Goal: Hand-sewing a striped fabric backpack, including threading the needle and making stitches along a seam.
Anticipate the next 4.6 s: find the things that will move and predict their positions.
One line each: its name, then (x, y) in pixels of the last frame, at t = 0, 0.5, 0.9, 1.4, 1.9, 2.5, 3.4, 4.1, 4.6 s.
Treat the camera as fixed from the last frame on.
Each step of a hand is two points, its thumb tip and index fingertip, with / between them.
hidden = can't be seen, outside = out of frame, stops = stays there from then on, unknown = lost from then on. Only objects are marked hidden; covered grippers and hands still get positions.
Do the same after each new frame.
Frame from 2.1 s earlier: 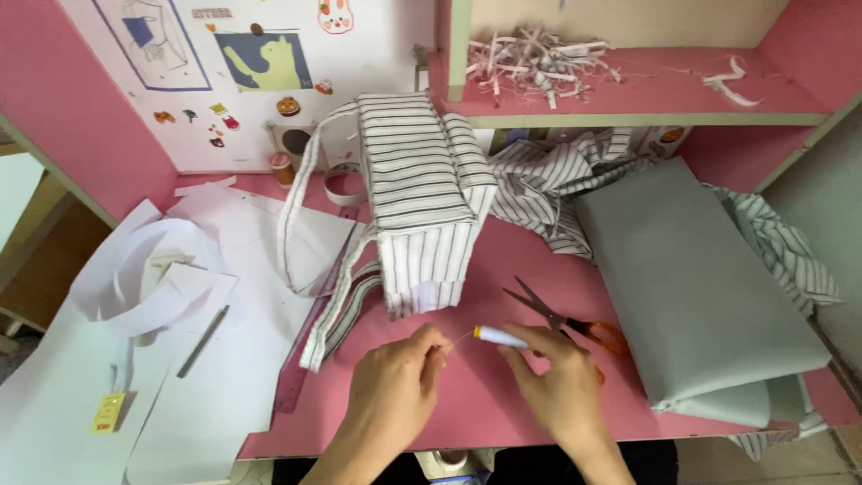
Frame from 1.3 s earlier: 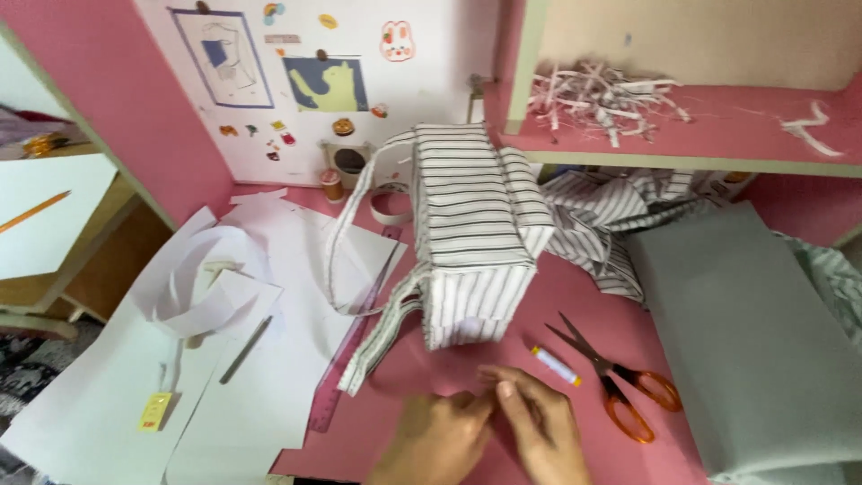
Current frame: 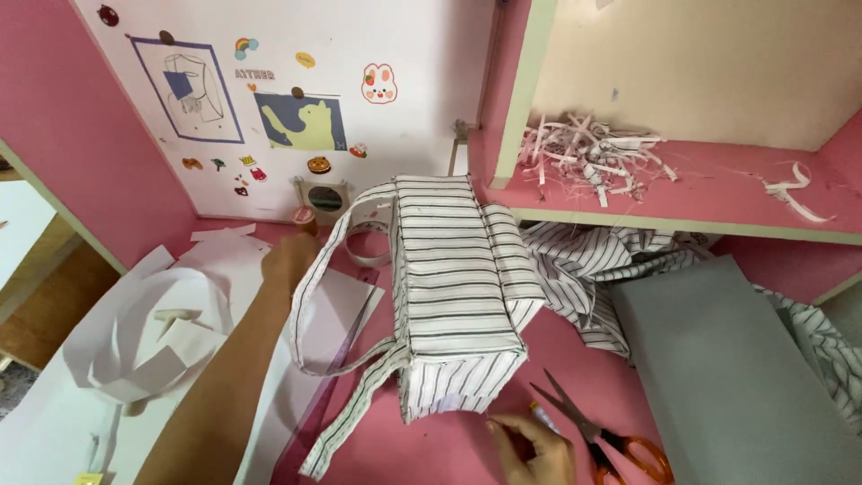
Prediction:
left hand: (318, 241)/(317, 261) (243, 254)/(248, 249) (198, 440)/(211, 423) outside outside outside outside outside outside
right hand: (493, 427)/(488, 417) (493, 434)/(487, 422) (488, 453)/(482, 440) outside outside outside outside outside outside

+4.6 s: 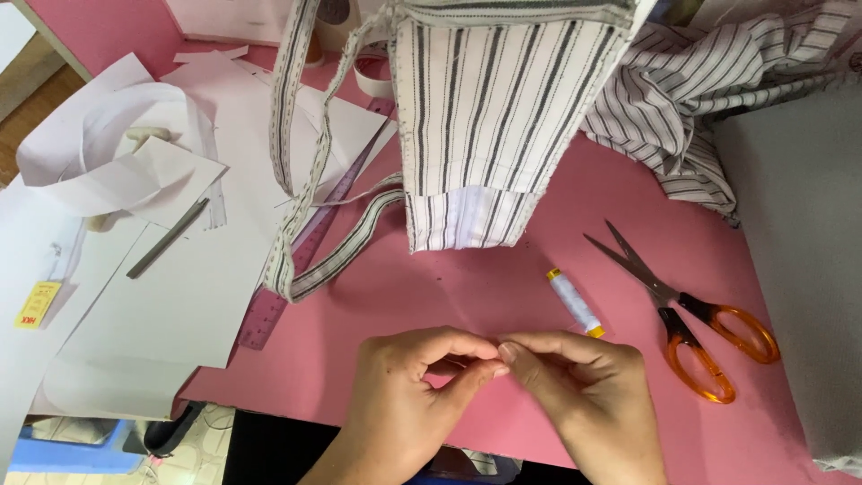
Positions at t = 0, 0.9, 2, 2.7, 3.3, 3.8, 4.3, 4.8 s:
white thread spool with yellow ends: (575, 303) (556, 310) (449, 280) (483, 304) (540, 261) (552, 288) (542, 303) (531, 319)
sewing needle: (489, 349) (478, 344) (346, 343) (338, 340) (357, 355) (357, 350) (302, 345) (269, 317)
length of white thread: (510, 345) (530, 338) (392, 324) (406, 337) (441, 332) (448, 327) (422, 325) (383, 316)
left hand: (504, 364)/(500, 351) (457, 358)/(465, 355) (328, 352)/(331, 348) (312, 351)/(320, 348) (324, 360)/(335, 359) (330, 361)/(343, 351) (262, 354)/(279, 349) (241, 328)/(249, 321)
right hand: (506, 357)/(496, 342) (638, 297)/(619, 279) (430, 326)/(440, 332) (444, 344)/(474, 346) (531, 305)/(545, 330) (546, 302)/(514, 299) (560, 310)/(546, 331) (501, 335)/(488, 328)

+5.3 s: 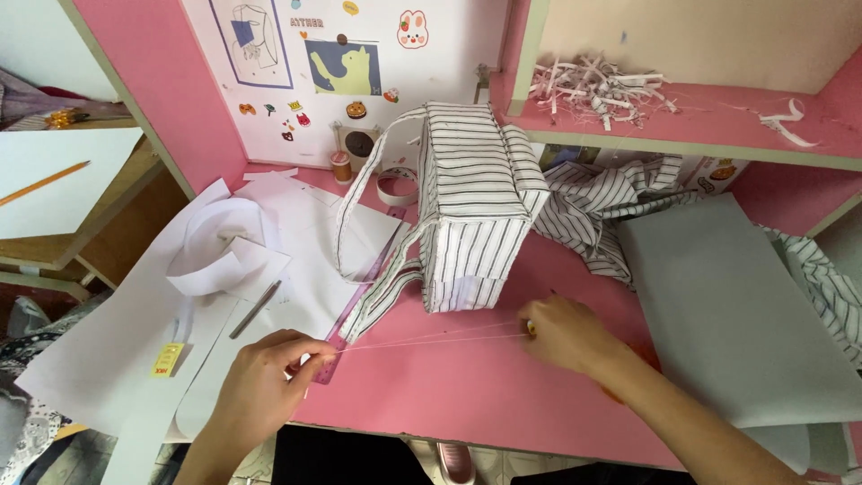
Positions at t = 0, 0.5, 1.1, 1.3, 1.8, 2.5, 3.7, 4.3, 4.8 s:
white thread spool with yellow ends: (529, 327) (514, 338) (505, 312) (498, 320) (495, 315) (503, 302) stops
orange-handled scissors: (606, 345) (606, 345) (606, 345) (606, 345) (606, 345) (595, 338) (586, 367) (557, 363) (594, 320)
sewing needle: (342, 350) (327, 354) (326, 349) (323, 350) (303, 355) hidden (285, 354) stops
length of white thread: (434, 341) (413, 350) (421, 342) (418, 341) (402, 338) (415, 337) (449, 352) stops
left hand: (322, 358)/(333, 358) (311, 359)/(315, 363) (308, 354)/(312, 361) (303, 353)/(309, 360) (284, 360)/(289, 361) (253, 324)/(252, 317) (441, 356)/(441, 355) (443, 351)/(445, 350) (439, 348)/(444, 347)
right hand: (537, 338)/(537, 347) (486, 360)/(495, 343) (537, 341)/(536, 353) (513, 339)/(519, 345) (501, 332)/(507, 332) (623, 363)/(618, 332) (613, 387)/(587, 364) (565, 373)/(585, 385) (600, 341)/(598, 346)

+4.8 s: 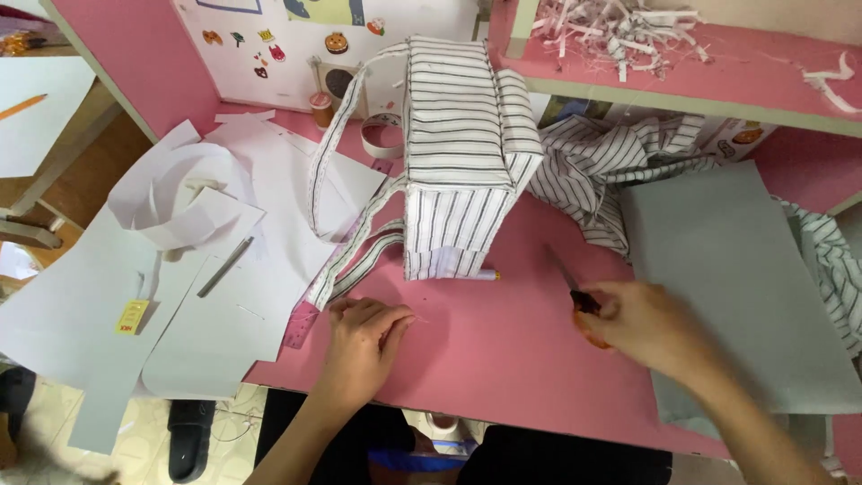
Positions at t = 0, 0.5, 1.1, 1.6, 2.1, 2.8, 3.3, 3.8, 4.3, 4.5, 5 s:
orange-handled scissors: (580, 296) (570, 254) (574, 284) stops
length of white thread: (420, 319) hidden hidden hidden (485, 305) (478, 330) (462, 344) (466, 339) (466, 338) (467, 339) (460, 335)
left hand: (410, 320)/(415, 319) (406, 321)/(410, 314) (403, 321)/(405, 320) (427, 332)/(430, 329) (449, 355)/(453, 348) (472, 342)/(472, 322) (461, 332)/(465, 332) (463, 334)/(469, 333) (465, 337)/(469, 328) (467, 341)/(470, 330) (435, 321)/(444, 325)
right hand: (583, 321)/(581, 324) (545, 278)/(549, 279) (540, 213)/(541, 236) (458, 328)/(438, 354) (482, 322)/(475, 315) (467, 341)/(460, 343) (456, 346)/(449, 342) (470, 342)/(460, 340) (472, 344)/(463, 334) (472, 346)/(464, 336) (484, 351)/(478, 343)

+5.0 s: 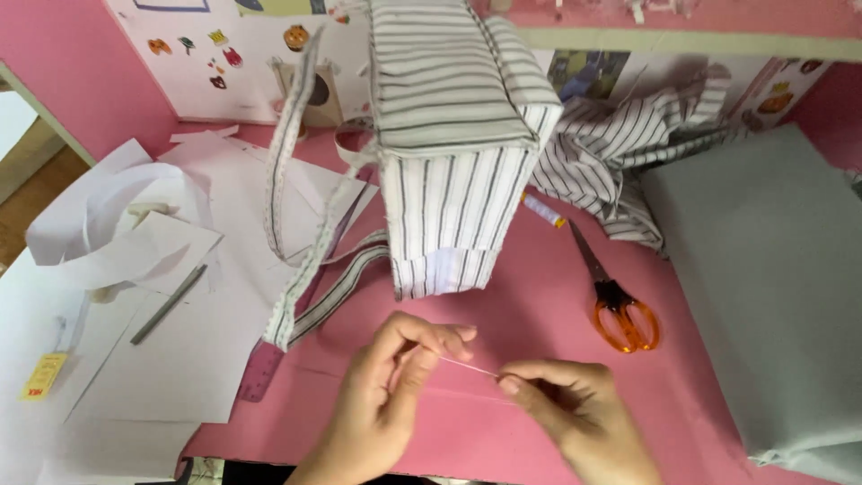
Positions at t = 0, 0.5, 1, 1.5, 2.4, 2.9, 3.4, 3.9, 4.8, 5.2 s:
length of white thread: (469, 366) (413, 374) (434, 437) (467, 372) (484, 365) (470, 359) (462, 361) (463, 357) (494, 329) (496, 329)
left hand: (431, 349)/(444, 354) (183, 355)/(202, 368) (423, 385)/(422, 388) (444, 349)/(442, 346) (459, 364)/(454, 358) (459, 370)/(466, 334) (450, 359)/(446, 349) (450, 360)/(453, 345) (446, 357)/(453, 352) (451, 358)/(445, 353)
right hand: (504, 386)/(494, 375) (589, 375)/(569, 372) (487, 348)/(474, 319) (486, 350)/(469, 352) (497, 358)/(460, 345) (468, 369)/(455, 366) (466, 370)/(454, 362) (469, 366)/(453, 363) (463, 371)/(448, 367) (464, 373)/(458, 356)

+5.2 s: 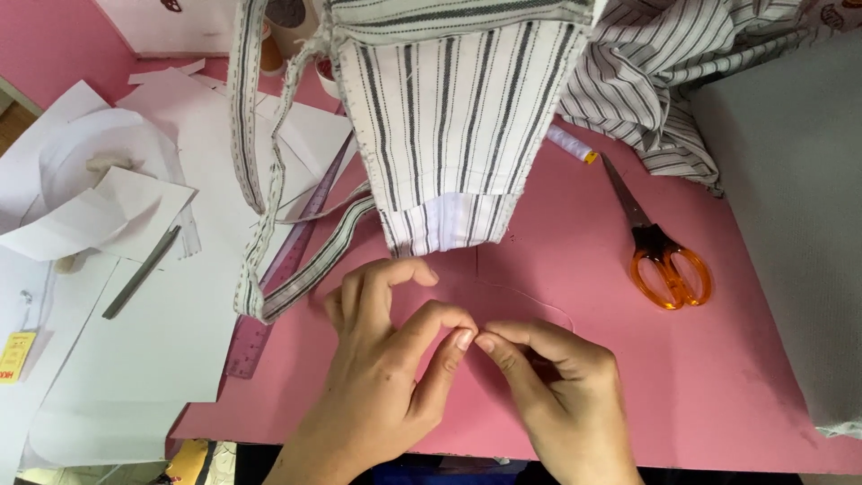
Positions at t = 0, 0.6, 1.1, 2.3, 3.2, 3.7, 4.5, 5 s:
length of white thread: (523, 295) (484, 332) (490, 327) (486, 335) (496, 349) (503, 368) (512, 369) (525, 365)
left hand: (467, 335)/(460, 326) (472, 343)/(459, 330) (478, 325)/(480, 321) (507, 386)/(510, 331) (503, 379)/(510, 374) (496, 402)/(502, 396) (496, 410)/(472, 426) (508, 407)/(479, 428)
right hand: (483, 348)/(475, 327) (495, 333)/(475, 339) (492, 331)/(477, 335) (496, 354)/(489, 337) (499, 355)/(490, 341) (509, 349)/(494, 337) (520, 350)/(504, 338) (548, 330)/(532, 318)

